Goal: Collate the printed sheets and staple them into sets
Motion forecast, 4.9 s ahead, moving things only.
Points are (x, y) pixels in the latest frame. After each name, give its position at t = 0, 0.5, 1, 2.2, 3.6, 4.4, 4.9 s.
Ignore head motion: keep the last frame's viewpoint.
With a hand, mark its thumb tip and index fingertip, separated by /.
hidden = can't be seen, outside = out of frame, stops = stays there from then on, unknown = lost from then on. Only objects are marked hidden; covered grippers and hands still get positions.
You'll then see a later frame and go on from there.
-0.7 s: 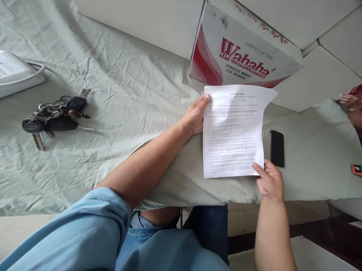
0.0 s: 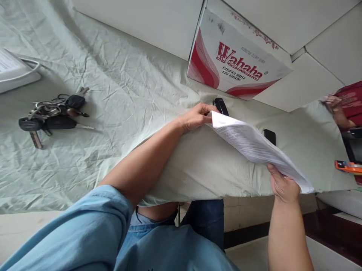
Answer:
stack of printed sheets: (256, 148) (253, 135) (249, 156) (254, 154) (239, 166) (233, 170) (234, 172)
left hand: (219, 124)/(219, 123) (222, 123)/(208, 125) (209, 115)/(215, 112) (205, 124)/(226, 120) (221, 136)/(211, 138) (221, 136)/(204, 137) (217, 136)/(206, 138)

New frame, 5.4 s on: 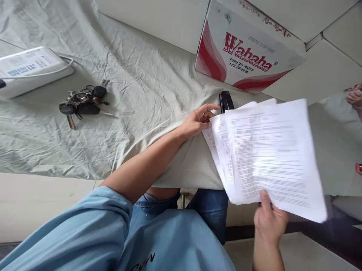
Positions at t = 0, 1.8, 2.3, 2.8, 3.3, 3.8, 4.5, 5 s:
stack of printed sheets: (267, 157) (265, 163) (274, 158) (252, 156) (254, 155) (254, 151) (257, 148) (265, 161)
left hand: (210, 129)/(219, 111) (216, 137)/(220, 134) (217, 133)/(210, 136) (216, 125)/(215, 128) (214, 123)/(216, 125) (209, 116)/(218, 106) (213, 122)/(227, 112) (224, 112)/(224, 118)
right hand: (261, 187)/(271, 180) (263, 171)/(272, 165) (261, 166)/(272, 155) (250, 181)/(250, 172) (250, 177)/(251, 170) (251, 173)/(253, 166) (251, 170)/(254, 164) (250, 183)/(251, 177)

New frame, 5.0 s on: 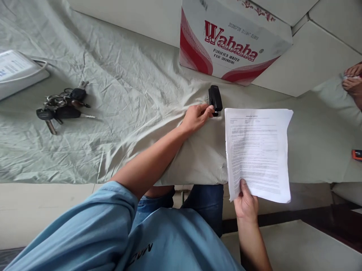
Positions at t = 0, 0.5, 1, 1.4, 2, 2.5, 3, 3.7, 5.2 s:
stack of printed sheets: (258, 154) (232, 144) (220, 141) (227, 136) (230, 135) (229, 135) (228, 134) stops
right hand: (243, 177)/(246, 171) (262, 173)/(254, 165) (250, 132)/(255, 128) (255, 125)/(255, 126) (260, 124)/(258, 132) (258, 123)/(256, 133) unknown

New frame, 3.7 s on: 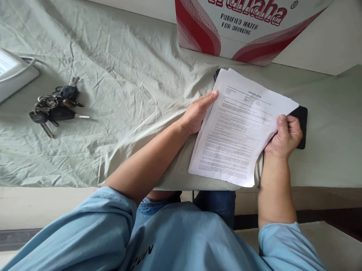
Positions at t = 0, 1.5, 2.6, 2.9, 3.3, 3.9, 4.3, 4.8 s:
left hand: (221, 82)/(228, 96) (226, 89)/(231, 100) (226, 90)/(230, 99) (227, 90)/(230, 101) (229, 90)/(230, 101) (229, 91)/(231, 101) (228, 88)/(230, 104) (226, 89)/(228, 104)

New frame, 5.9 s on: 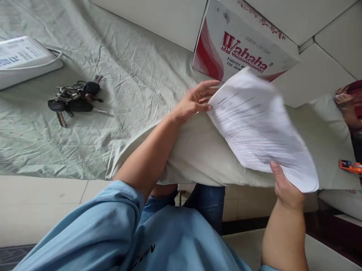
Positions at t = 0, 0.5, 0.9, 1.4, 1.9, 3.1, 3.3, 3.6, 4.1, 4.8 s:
stack of printed sheets: (261, 129) (253, 142) (249, 142) (252, 149) (255, 145) (252, 154) (244, 152) (258, 150) (266, 152) (253, 148)
left hand: (219, 107)/(220, 90) (222, 122)/(206, 120) (231, 122)/(211, 125) (215, 113)/(217, 112) (210, 113)/(227, 106) (228, 126)/(222, 125) (231, 125)/(214, 122) (231, 125)/(225, 124) (229, 132)/(227, 126) (237, 104)/(235, 120)
right hand: (267, 160)/(275, 154) (259, 158)/(266, 151) (250, 168)/(252, 159) (250, 170)/(253, 164) (252, 166)/(256, 161) (248, 176)/(254, 167) (249, 175)/(250, 168) (258, 175)/(265, 168) (263, 173)/(280, 164) (258, 171)/(259, 168)

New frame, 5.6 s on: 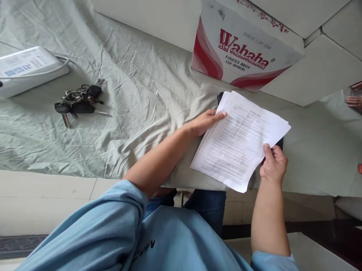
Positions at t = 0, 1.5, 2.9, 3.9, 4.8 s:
stack of printed sheets: (239, 140) (243, 142) (237, 137) (236, 138) (255, 142)
left hand: (233, 115)/(227, 122) (230, 111)/(233, 124) (231, 110)/(233, 121) (233, 110)/(233, 121) (214, 117)/(223, 100)
right hand: (263, 144)/(264, 147) (268, 144)/(274, 145) (264, 140)/(267, 143) (261, 138)/(263, 144) (262, 167)/(272, 158)

